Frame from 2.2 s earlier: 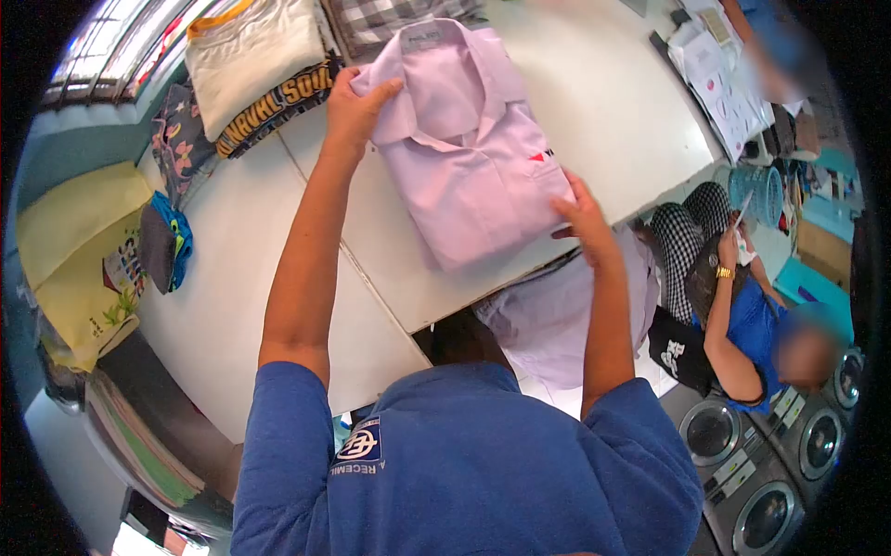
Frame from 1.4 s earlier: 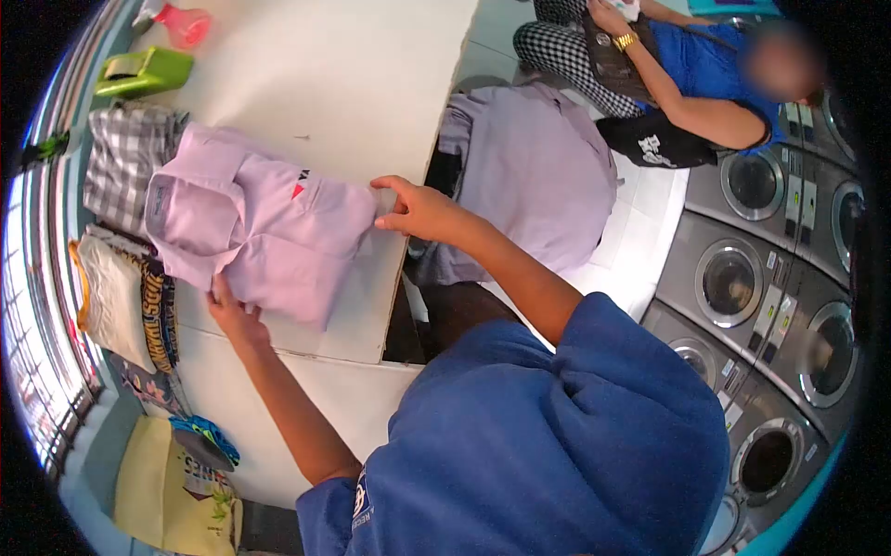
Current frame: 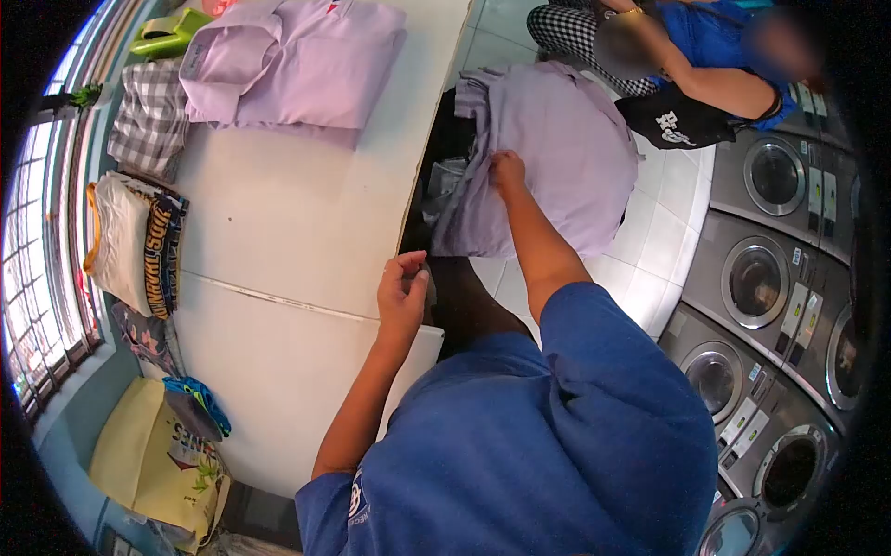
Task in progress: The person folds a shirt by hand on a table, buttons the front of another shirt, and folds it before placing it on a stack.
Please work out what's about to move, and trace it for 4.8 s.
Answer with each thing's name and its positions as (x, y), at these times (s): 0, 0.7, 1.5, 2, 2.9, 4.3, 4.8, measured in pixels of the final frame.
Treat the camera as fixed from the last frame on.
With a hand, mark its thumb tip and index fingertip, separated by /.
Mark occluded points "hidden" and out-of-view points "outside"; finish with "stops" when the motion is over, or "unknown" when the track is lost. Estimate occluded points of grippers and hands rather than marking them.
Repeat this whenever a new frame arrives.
lilac button-up Yazaki shirt: (550, 160) (463, 137) (295, 378) (310, 362) outside (304, 394) (303, 393)
left hand: (424, 274)/(422, 257) (470, 268)/(409, 199) (314, 476)/(312, 460) (381, 472)/(375, 467) outside (211, 443)/(213, 431) (240, 471)/(238, 463)
right hand: (490, 155)/(493, 156) (732, 428)/(755, 407) (367, 351)/(349, 330) (361, 310)/(355, 278) unknown

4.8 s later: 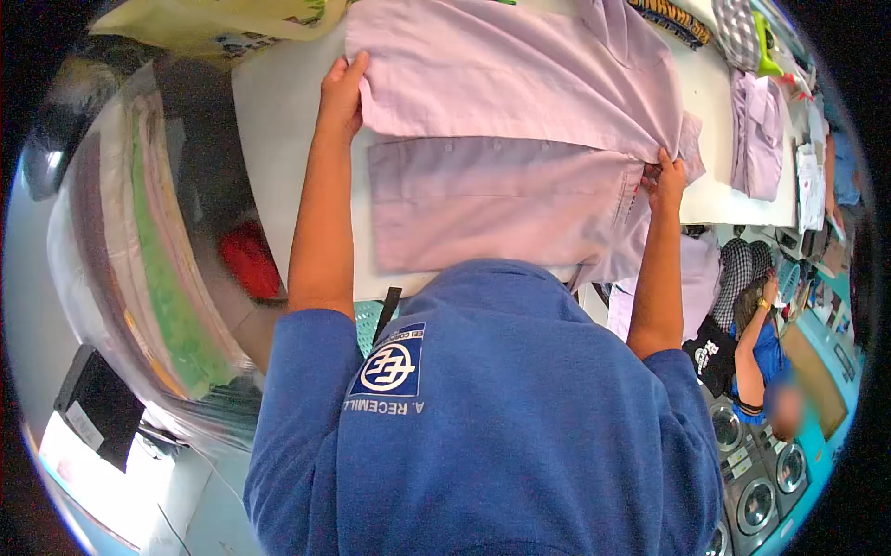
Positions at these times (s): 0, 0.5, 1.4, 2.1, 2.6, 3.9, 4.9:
left hand: (369, 55)/(371, 51) (387, 149)/(378, 131) (380, 165)/(367, 161) (376, 166)/(382, 163) (373, 159)/(383, 157) (380, 152)/(377, 146) (381, 159)/(372, 148)
right hand: (662, 149)/(662, 154) (461, 134)/(445, 115) (399, 152)/(389, 147) (394, 160)/(384, 154) (409, 153)/(398, 149) (397, 160)/(387, 148) (396, 158)/(396, 145)

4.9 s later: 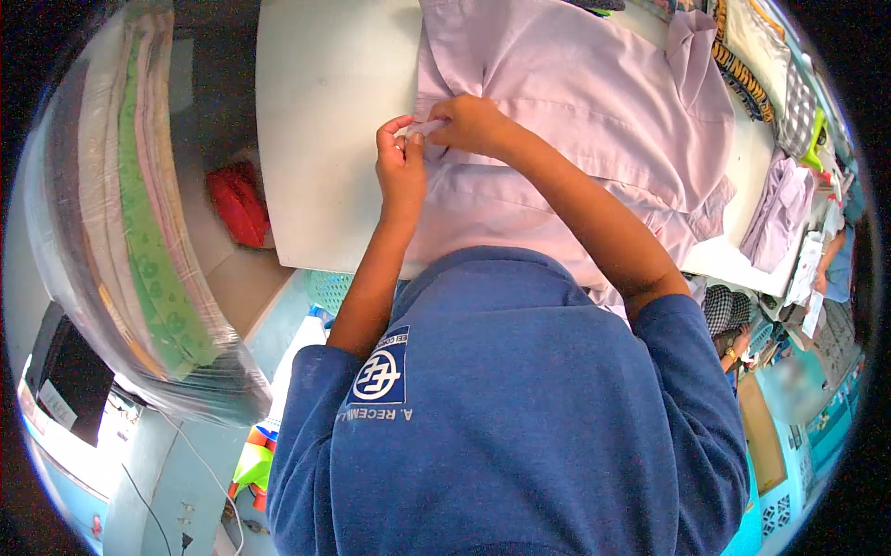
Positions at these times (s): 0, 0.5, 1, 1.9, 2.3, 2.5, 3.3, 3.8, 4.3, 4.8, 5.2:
lilac button-up Yazaki shirt: (571, 153) (564, 157) (564, 165) (569, 164) (567, 164) (569, 166) (566, 165) (566, 165) (573, 164) (614, 152) (613, 175)
left hand: (419, 138)/(411, 123) (420, 135)/(397, 118) (389, 119)/(380, 108) (505, 130)/(520, 119) (470, 127)/(490, 115) (470, 127)/(491, 121) (527, 136)/(517, 122) (523, 132)/(521, 124) (523, 131)/(521, 124) (520, 138)/(514, 134) (519, 140)/(516, 148)
right hand: (436, 141)/(437, 124) (434, 135)/(438, 118) (503, 152)/(504, 128) (580, 147)/(582, 140) (572, 149)/(568, 133) (547, 154)/(540, 138) (531, 135)/(534, 122) (532, 150)/(534, 142) (539, 143)/(541, 136) (537, 150)/(537, 136) (529, 155)/(534, 144)

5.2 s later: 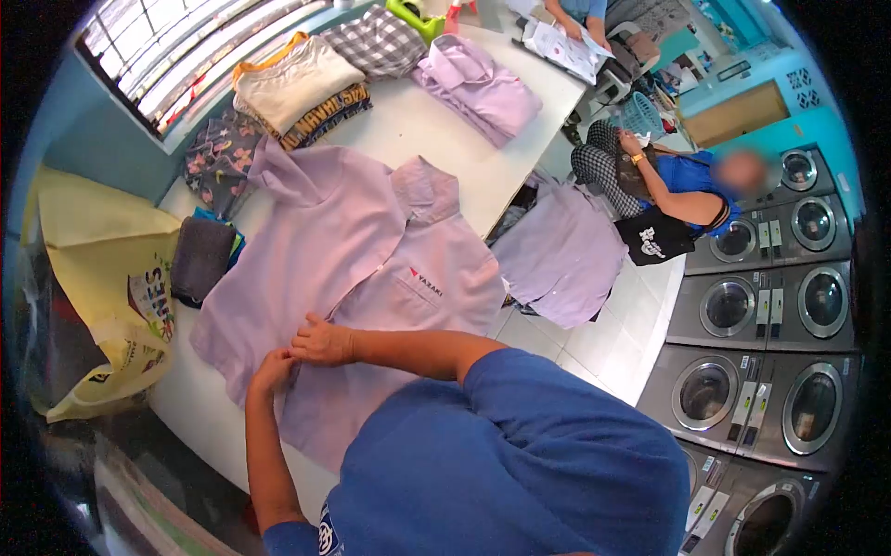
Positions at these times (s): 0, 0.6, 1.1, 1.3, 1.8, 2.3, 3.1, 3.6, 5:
lilac button-up Yazaki shirt: (355, 292) (357, 287) (359, 288) (359, 287) (358, 289) (357, 287) (339, 314) (344, 297) (345, 297)
left hand: (298, 356)/(303, 360) (306, 364)/(305, 363) (307, 362)/(303, 360) (310, 361)/(305, 361) (308, 359)/(304, 362) (305, 360)/(300, 362) (304, 360)/(299, 356) (345, 293)/(344, 287) (335, 286)/(334, 286)
right hand: (305, 358)/(297, 353) (306, 365)/(298, 360) (313, 364)/(309, 357) (314, 360)/(312, 354) (310, 365)/(304, 360) (308, 364)/(305, 356) (326, 352)/(315, 350) (366, 303)/(368, 295) (353, 293)/(355, 293)

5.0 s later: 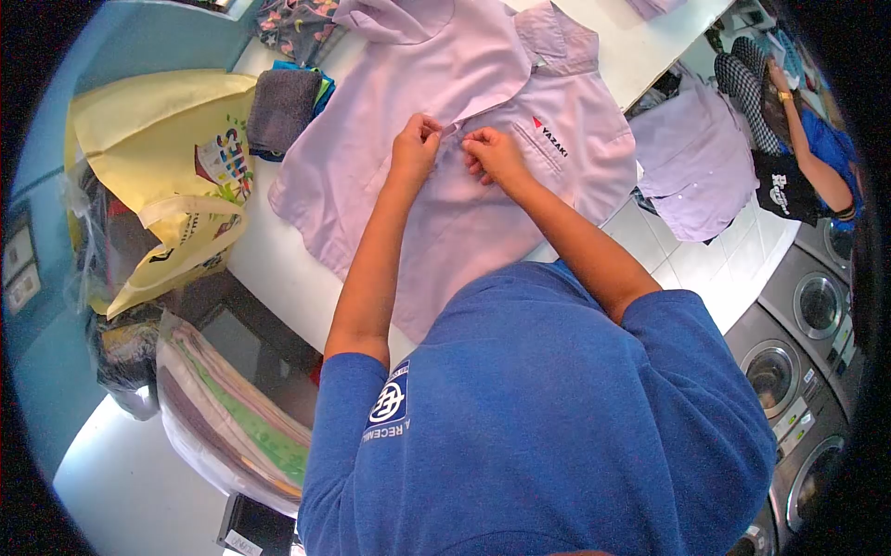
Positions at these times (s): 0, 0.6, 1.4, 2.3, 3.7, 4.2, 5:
lilac button-up Yazaki shirt: (452, 146) (454, 149) (456, 145) (420, 162) (428, 168) stops
left hand: (442, 133)/(440, 133) (450, 135)/(449, 129) (458, 140)/(454, 139) (473, 140)/(472, 139) (484, 199)/(474, 170) (489, 216)/(477, 181) outside
right hand: (463, 142)/(465, 143) (466, 144)/(474, 145) (464, 142)/(467, 147) (460, 134)/(459, 143) (480, 143)/(484, 141) (479, 158)/(485, 155) (476, 159)/(480, 151)

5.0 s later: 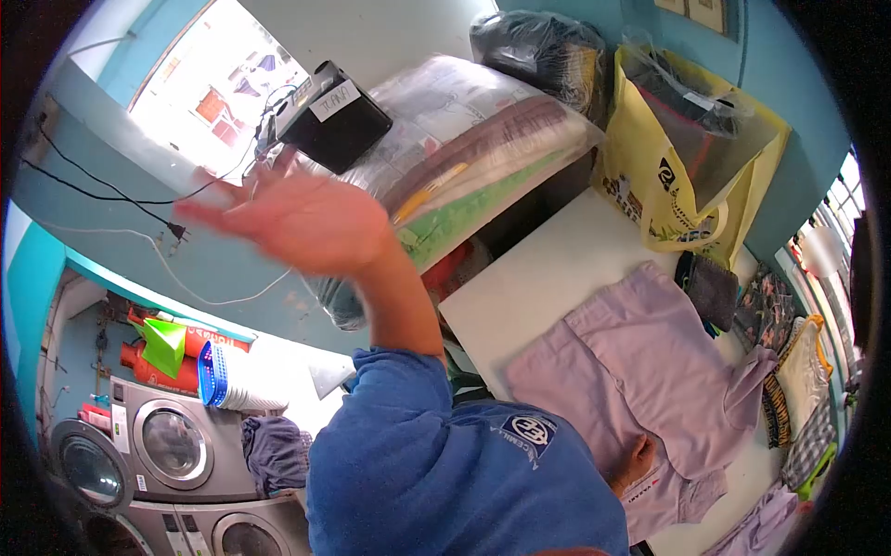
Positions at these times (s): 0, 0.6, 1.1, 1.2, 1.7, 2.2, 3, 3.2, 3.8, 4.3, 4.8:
lilac button-up Yazaki shirt: (640, 396) (642, 403) (636, 412) (636, 410) (650, 421) (663, 428) (660, 427) (662, 418) (662, 402) (658, 399) (672, 423)
left hand: (223, 225)/(216, 184) (667, 260)/(681, 201) (486, 73)/(545, 43) (477, 98)/(522, 65) (598, 233)/(604, 176) (708, 379)/(743, 304) (662, 268)/(653, 267) (647, 275)/(642, 277) (660, 248)/(661, 249) (654, 268)/(647, 271) (621, 262)/(624, 262)
right hand: (644, 436)/(644, 438) (650, 437)/(651, 433) (669, 475)/(682, 472) (666, 481)/(678, 478) (654, 486)/(666, 484) (676, 493)/(697, 494) (705, 511)/(712, 515) (730, 464)/(742, 464) (732, 447)/(734, 451) (728, 453)/(730, 460) (739, 498)/(733, 497)

